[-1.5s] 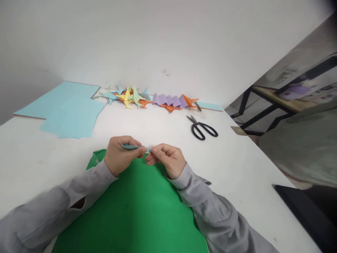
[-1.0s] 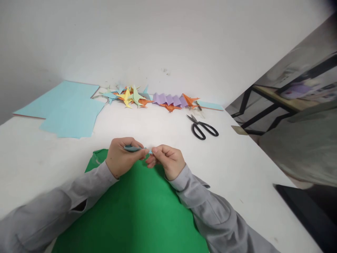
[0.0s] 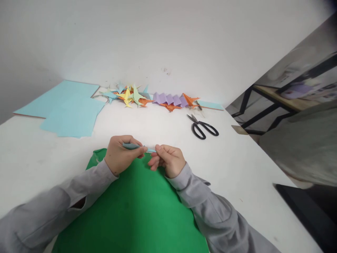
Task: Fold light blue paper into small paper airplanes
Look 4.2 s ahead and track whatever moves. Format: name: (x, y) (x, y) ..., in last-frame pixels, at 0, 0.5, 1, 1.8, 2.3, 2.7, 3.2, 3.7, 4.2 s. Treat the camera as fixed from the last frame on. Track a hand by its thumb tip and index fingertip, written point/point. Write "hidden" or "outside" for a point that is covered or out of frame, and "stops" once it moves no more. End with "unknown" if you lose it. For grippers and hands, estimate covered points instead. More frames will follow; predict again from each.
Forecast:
left hand: (147, 147)/(142, 152) (146, 146)/(141, 151) (146, 148)/(142, 151) (151, 153)/(145, 153) (149, 151)/(141, 155) (148, 145)/(145, 151) (151, 151)/(146, 150) stops
right hand: (155, 144)/(153, 156) (156, 142)/(155, 155) (154, 145)/(155, 158) (153, 147)/(154, 162) (150, 154)/(148, 156) (151, 152)/(150, 158) (152, 151)/(151, 156) (150, 155)/(150, 157) (152, 152)/(152, 156)

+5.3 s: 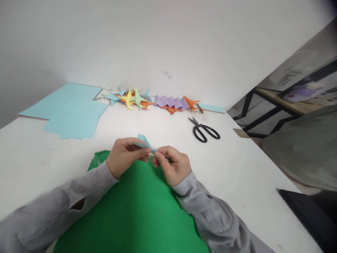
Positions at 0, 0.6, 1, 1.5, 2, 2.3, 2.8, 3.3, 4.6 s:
folded light blue paper: (149, 147) (146, 148) (145, 151) (146, 151) (146, 153) (146, 150) (141, 148) stops
left hand: (153, 152)/(149, 149) (152, 150)/(146, 150) (150, 149)/(143, 152) (147, 152)/(141, 152) (145, 154)/(135, 153) (143, 148)/(136, 147) (153, 150)/(147, 165) (151, 150)/(150, 165) (151, 148)/(146, 168)

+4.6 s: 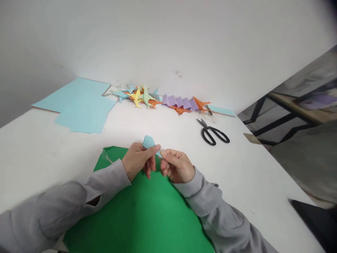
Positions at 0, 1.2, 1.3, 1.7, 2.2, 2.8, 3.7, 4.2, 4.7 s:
folded light blue paper: (152, 145) (153, 145) (154, 146) (157, 142) (155, 143) (157, 143) (151, 143) (151, 144) (162, 143)
left hand: (161, 145)/(155, 165) (157, 138)/(153, 159) (156, 139)/(153, 157) (155, 137)/(158, 151) (165, 149)/(159, 151) (154, 136)/(159, 142) (164, 148)/(159, 151) (159, 141)/(157, 146) (148, 129)/(157, 133)
right hand: (161, 151)/(161, 159) (162, 150)/(162, 158) (162, 150)/(162, 157) (165, 149)/(163, 155) (163, 153)/(162, 158) (163, 152)/(162, 158) (160, 154)/(159, 158) (157, 156)/(151, 156) (167, 151)/(160, 154)

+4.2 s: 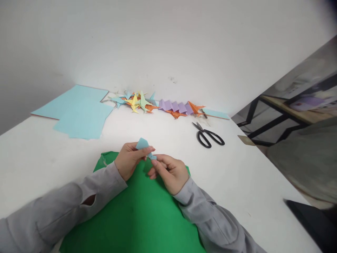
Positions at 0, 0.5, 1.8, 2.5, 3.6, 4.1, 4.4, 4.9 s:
folded light blue paper: (147, 149) (157, 148) (149, 154) (148, 152) (147, 154) (151, 157) (151, 158) (150, 153)
left hand: (154, 147)/(153, 151) (144, 135)/(152, 138) (155, 151)/(152, 153) (156, 152)/(152, 153) (158, 164)/(153, 157) (157, 152)/(158, 157) (154, 147)/(155, 155) (152, 144)/(148, 153)
right hand: (152, 161)/(147, 160) (161, 156)/(155, 159) (151, 160)/(150, 170) (151, 161)/(149, 172) (153, 164)/(153, 177) (153, 163)/(158, 181) (153, 163)/(157, 179) (154, 159)/(151, 170)

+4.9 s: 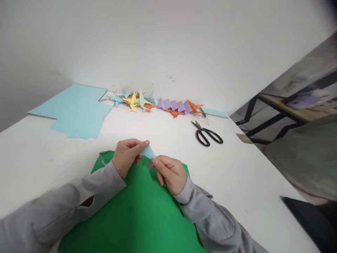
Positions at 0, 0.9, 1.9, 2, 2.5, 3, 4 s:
folded light blue paper: (149, 153) (141, 144) stops
left hand: (150, 143)/(147, 152) (156, 153)/(149, 159) (151, 146)/(150, 149) (152, 147)/(151, 150) (153, 149)/(152, 150) (151, 148)/(152, 149) (152, 148)/(149, 146)
right hand: (152, 159)/(150, 170) (156, 156)/(151, 168) (155, 159)/(154, 156) (156, 158)/(155, 154) (158, 158)/(157, 160) (157, 157)/(157, 158) (159, 152)/(156, 160)

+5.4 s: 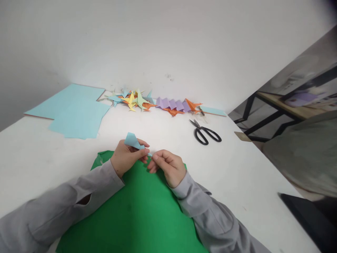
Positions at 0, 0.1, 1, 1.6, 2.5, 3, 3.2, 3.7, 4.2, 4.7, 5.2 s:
folded light blue paper: (136, 145) (136, 145) (137, 146) (135, 145) (136, 146) (135, 144) (136, 145) (139, 144) (141, 146) (141, 150) (140, 151)
left hand: (152, 150)/(149, 147) (152, 151)/(149, 147) (153, 153)/(150, 149) (150, 147)/(147, 148) (151, 149)/(147, 150) (149, 147)/(145, 147) (151, 148)/(146, 148) (151, 144)/(150, 149) (154, 154)/(150, 148) (152, 159)/(148, 153) (154, 161)/(152, 157)
right hand: (153, 155)/(152, 160) (153, 154)/(152, 160) (152, 157)/(152, 163) (153, 158)/(154, 154) (155, 156)/(154, 159) (153, 158)/(154, 157) (153, 158)/(152, 157) (156, 158)/(153, 160) (154, 155)/(154, 161) (151, 161)/(146, 162) (152, 162)/(148, 171)

